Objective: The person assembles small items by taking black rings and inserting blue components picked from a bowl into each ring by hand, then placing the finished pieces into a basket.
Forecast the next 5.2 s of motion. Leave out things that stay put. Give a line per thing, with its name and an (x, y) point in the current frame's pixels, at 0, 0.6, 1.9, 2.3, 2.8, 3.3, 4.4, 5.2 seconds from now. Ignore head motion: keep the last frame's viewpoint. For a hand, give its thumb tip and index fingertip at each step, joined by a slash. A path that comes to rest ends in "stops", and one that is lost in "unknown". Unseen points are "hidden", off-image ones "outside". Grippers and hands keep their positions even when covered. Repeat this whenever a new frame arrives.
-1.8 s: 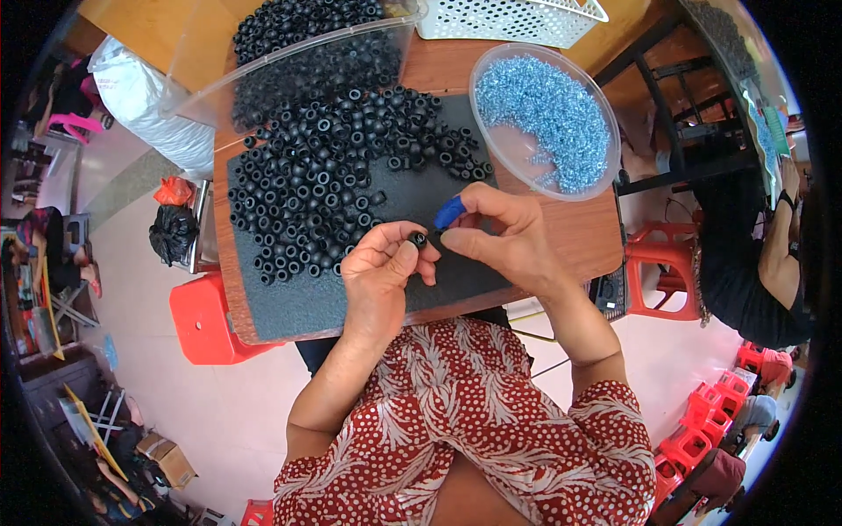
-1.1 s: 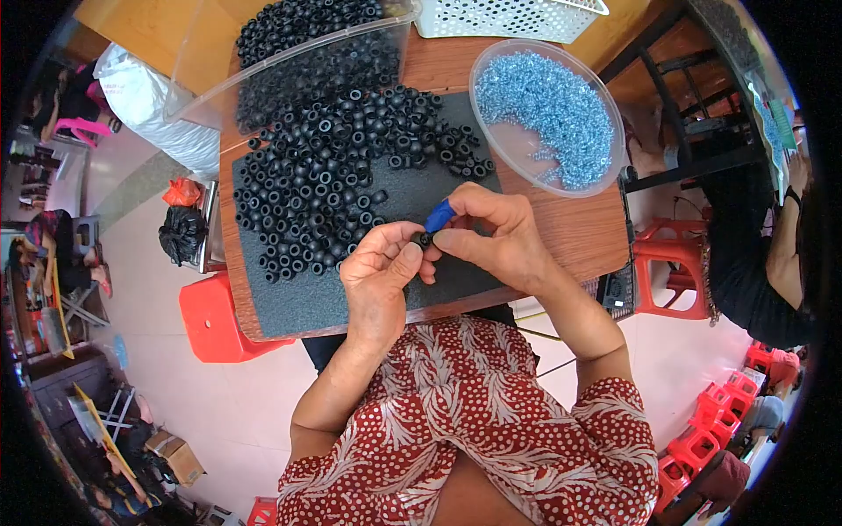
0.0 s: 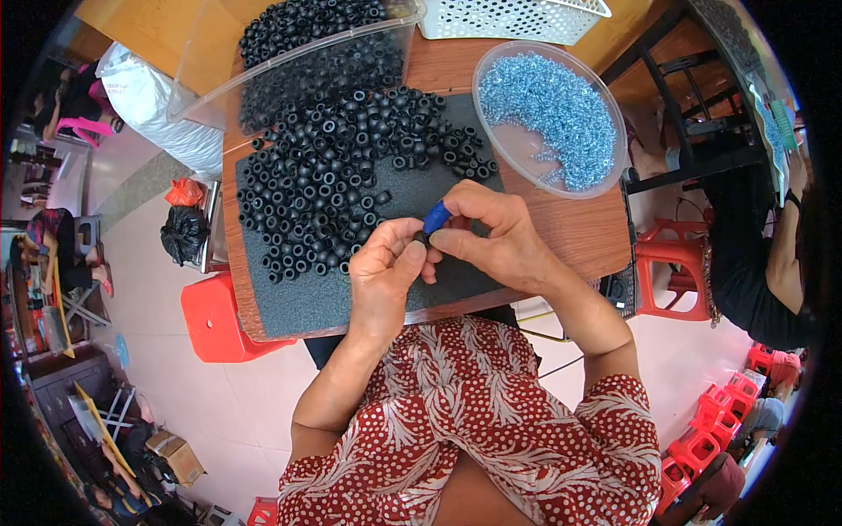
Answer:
black ring: (421, 238) (414, 237) (421, 232) (411, 236) (422, 235) (422, 239) hidden (430, 253)
left hand: (420, 242)/(423, 225) (414, 239)/(417, 224) (411, 230)/(420, 227) (400, 226)/(409, 223) (405, 228)/(413, 221) (410, 236)/(426, 231) (418, 238)/(426, 229) (420, 245)/(438, 261)
right hand: (440, 240)/(440, 228) (432, 238)/(433, 224) (433, 233)/(436, 230) (428, 249)/(436, 219) (418, 252)/(427, 221) (426, 261)/(427, 223) (427, 250)/(429, 221) (444, 271)/(448, 255)

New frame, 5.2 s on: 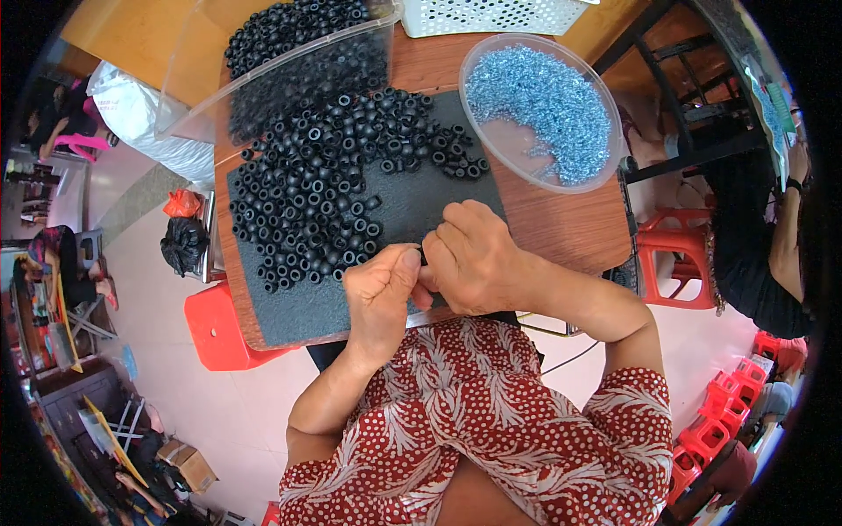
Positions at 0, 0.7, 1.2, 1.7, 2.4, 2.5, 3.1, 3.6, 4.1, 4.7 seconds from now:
black ring: (422, 256) (436, 241) outside hidden hidden hidden hidden hidden hidden hidden
handful of black rings: (454, 153) (454, 153) (454, 153) hidden hidden hidden hidden (435, 171) (415, 182) (415, 182)
left hand: (411, 249)/(432, 265) (417, 236)/(424, 233) (448, 202)/(436, 155) (488, 173)/(469, 128) (455, 154)/(463, 143) (448, 158)/(457, 148) (462, 168)/(470, 162) (424, 207)/(431, 194) (401, 257)/(401, 243) (380, 212)/(376, 192)
right hand: (438, 274)/(440, 258) (445, 250)/(454, 228) outside (495, 14)/(512, 13) (507, 141)/(518, 138) (511, 159)/(518, 153) (504, 201)/(510, 187) (495, 204)/(500, 190) (474, 205)/(465, 189) (477, 206)/(481, 198)

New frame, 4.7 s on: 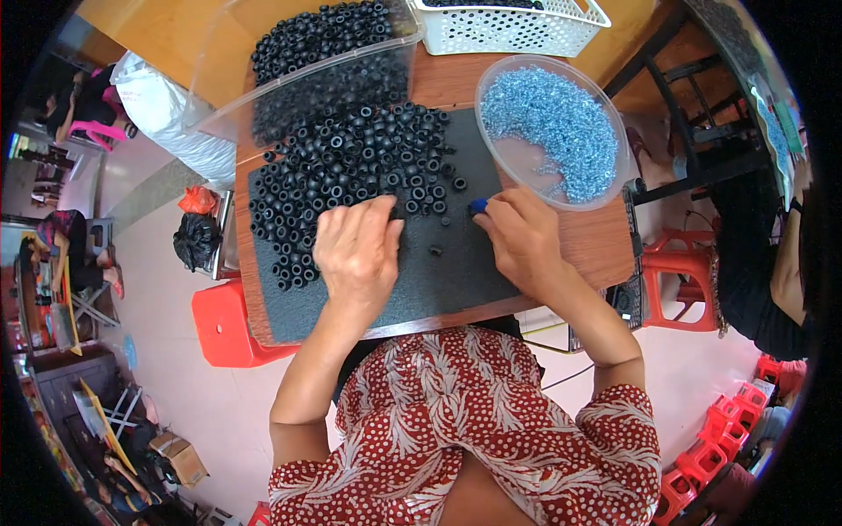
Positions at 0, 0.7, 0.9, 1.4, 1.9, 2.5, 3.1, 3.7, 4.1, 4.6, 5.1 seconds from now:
black ring: hidden (418, 219) (423, 234) (424, 244) (439, 279) (438, 288) (432, 279) (433, 272) (434, 262) (430, 272) (426, 282)
left hand: (395, 220)/(393, 200) (415, 213)/(415, 199) (418, 229)/(419, 209) (421, 243)/(421, 221) (438, 286)/(445, 265) (435, 288)/(444, 279) (429, 279)/(438, 273) (429, 272)/(440, 266) (428, 263)/(438, 251) (433, 279)/(436, 263) (427, 289)/(431, 270)
right hand: (487, 220)/(491, 212) (476, 231)/(485, 217) (448, 245)/(455, 223) (436, 254)/(440, 229) (453, 280)/(461, 259) (543, 173)/(543, 167) (544, 159)/(554, 154) (540, 150)/(547, 158) (470, 239)/(468, 226) (437, 269)/(448, 256) (435, 279)/(446, 281)

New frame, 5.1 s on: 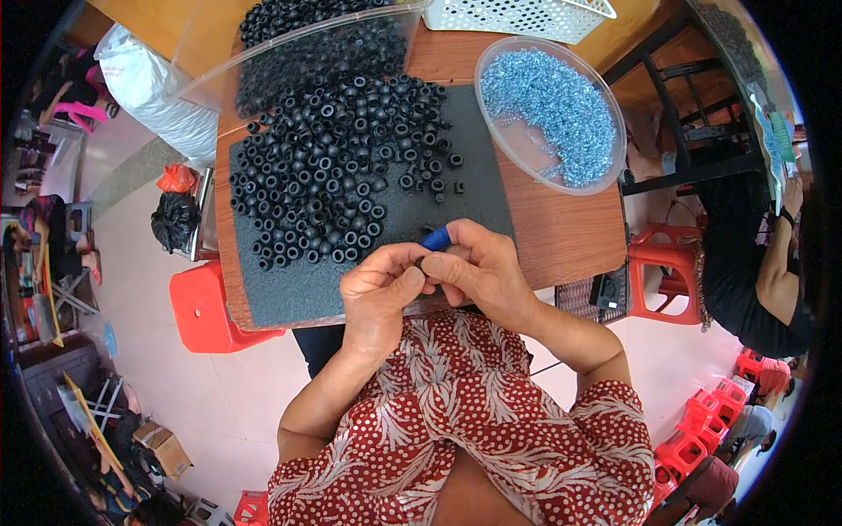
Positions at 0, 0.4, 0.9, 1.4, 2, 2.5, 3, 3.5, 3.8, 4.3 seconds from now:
black ring: (420, 263) (420, 260) (392, 268) (397, 261) (414, 248) (421, 244) (423, 244) (428, 241) (431, 241) (437, 238)
small black insert: (428, 229) (428, 229) (428, 229) (426, 236) (424, 246) (426, 246) (428, 246) hidden hidden hidden
left hand: (421, 271)/(424, 250) (417, 266)/(422, 247) (386, 273)/(392, 254) (391, 264)/(398, 249) (407, 256)/(410, 230) (417, 249)/(421, 228) (422, 250)/(425, 230) (429, 248)/(429, 227) (431, 248)/(431, 225) (430, 243)/(437, 225)
right hand: (430, 260)/(441, 262) (432, 255)/(440, 264) (459, 237)/(467, 225) (443, 240)/(450, 231) (441, 254)/(450, 240) (445, 255)/(448, 236) (448, 250)/(449, 235) (452, 245)/(461, 235) (453, 246)/(462, 236) (459, 241)/(461, 229)

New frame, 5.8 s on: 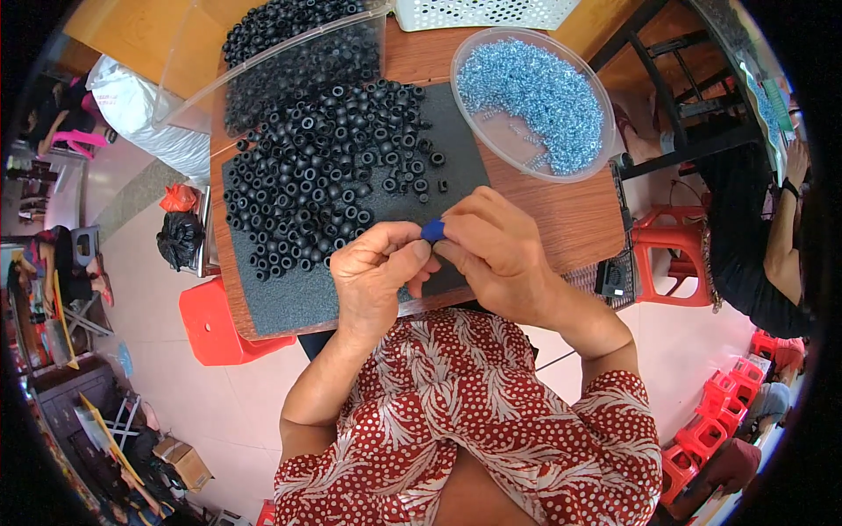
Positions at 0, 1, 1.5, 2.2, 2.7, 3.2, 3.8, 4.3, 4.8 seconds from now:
left hand: (422, 241)/(426, 232) (406, 222)/(414, 222) (400, 217)/(407, 212) (406, 224)/(416, 220) (405, 230)/(418, 220) (412, 234)/(417, 217) (409, 225)/(416, 219) (419, 235)/(423, 222) (418, 240)/(413, 215)
right hand: (448, 247)/(446, 230) (419, 250)/(428, 219) (419, 239)/(424, 200) (428, 248)/(431, 213) (426, 247)/(433, 212) (424, 242)/(431, 209) (414, 254)/(421, 213) (427, 249)/(431, 211) (431, 241)/(431, 202)

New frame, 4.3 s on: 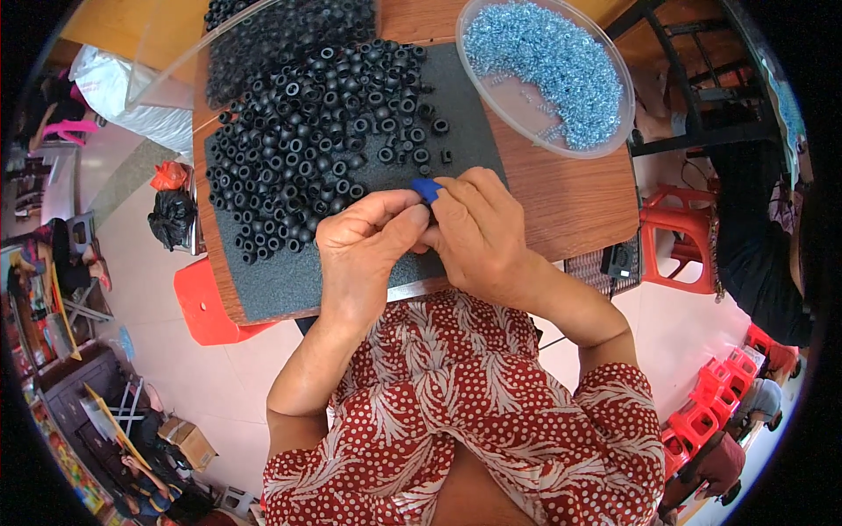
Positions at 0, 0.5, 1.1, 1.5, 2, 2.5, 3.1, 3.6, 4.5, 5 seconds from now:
black ring: (430, 214) (422, 209) (417, 210) (417, 213) (414, 218) (414, 220) (419, 216) (419, 215) (422, 210) (422, 208)
left hand: (419, 213)/(423, 198) (418, 219)/(412, 190) (425, 219)/(414, 195) (420, 222)/(405, 196) (424, 227)/(411, 202) (424, 230)/(412, 203) (419, 226)/(417, 197) (423, 225)/(418, 197) (424, 219)/(421, 194) (419, 213)/(424, 195)
right hand: (428, 228)/(433, 186) (433, 220)/(433, 177) (437, 206)/(439, 183) (439, 219)/(446, 199) (438, 223)/(450, 211) (440, 223)/(445, 208) (442, 222)/(441, 209) (440, 211)/(453, 205) (447, 208)/(447, 194) (445, 209)/(445, 196)

